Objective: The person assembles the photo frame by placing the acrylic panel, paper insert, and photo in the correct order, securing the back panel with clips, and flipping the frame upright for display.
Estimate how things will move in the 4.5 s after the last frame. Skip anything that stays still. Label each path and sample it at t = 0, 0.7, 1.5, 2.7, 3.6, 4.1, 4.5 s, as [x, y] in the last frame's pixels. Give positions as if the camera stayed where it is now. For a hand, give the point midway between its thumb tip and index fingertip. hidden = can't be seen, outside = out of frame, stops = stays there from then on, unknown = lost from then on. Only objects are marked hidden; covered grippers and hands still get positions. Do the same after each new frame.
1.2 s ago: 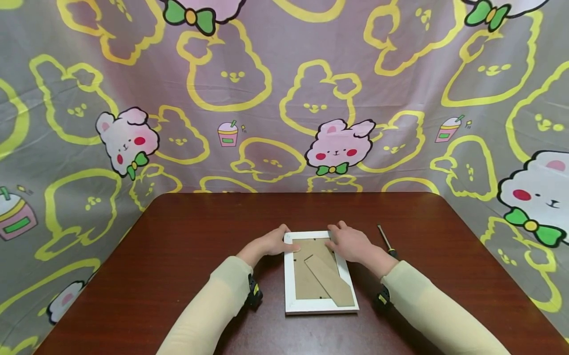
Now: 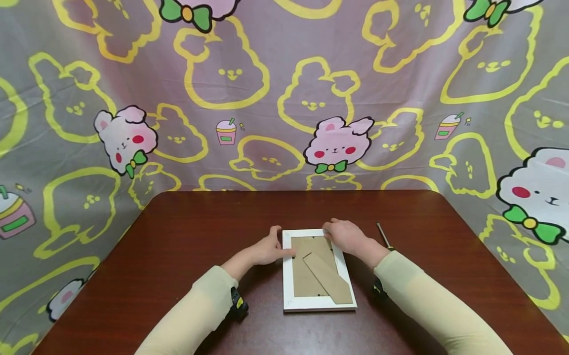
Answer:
white wooden photo frame: [317, 267] [317, 267] [317, 267] [312, 260] [302, 255] [304, 256] [308, 256]
left hand: [287, 240] [282, 276] [290, 278] [286, 263] [286, 250] [293, 251] [300, 254]
right hand: [325, 235] [325, 235] [325, 235] [326, 232] [317, 215] [306, 225] [303, 230]

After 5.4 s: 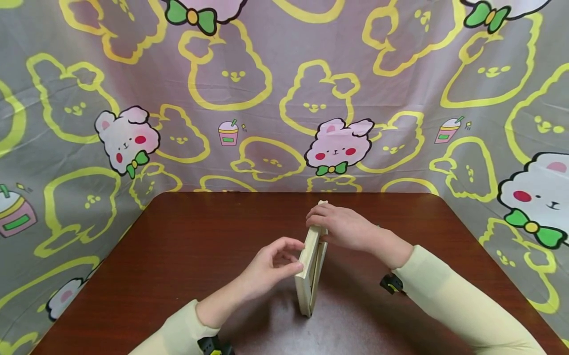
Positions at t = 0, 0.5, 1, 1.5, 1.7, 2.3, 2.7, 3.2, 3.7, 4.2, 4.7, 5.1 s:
white wooden photo frame: [312, 257] [316, 259] [313, 258] [311, 255] [310, 256] [305, 257] [300, 254] [308, 258] [310, 260] [312, 267] stops
left hand: [303, 258] [296, 253] [285, 252] [283, 254] [285, 258] [281, 260] [275, 257] [281, 259] stops
right hand: [313, 236] [326, 236] [334, 239] [337, 235] [336, 237] [331, 239] [335, 224] [334, 222] [333, 227] [332, 234] stops

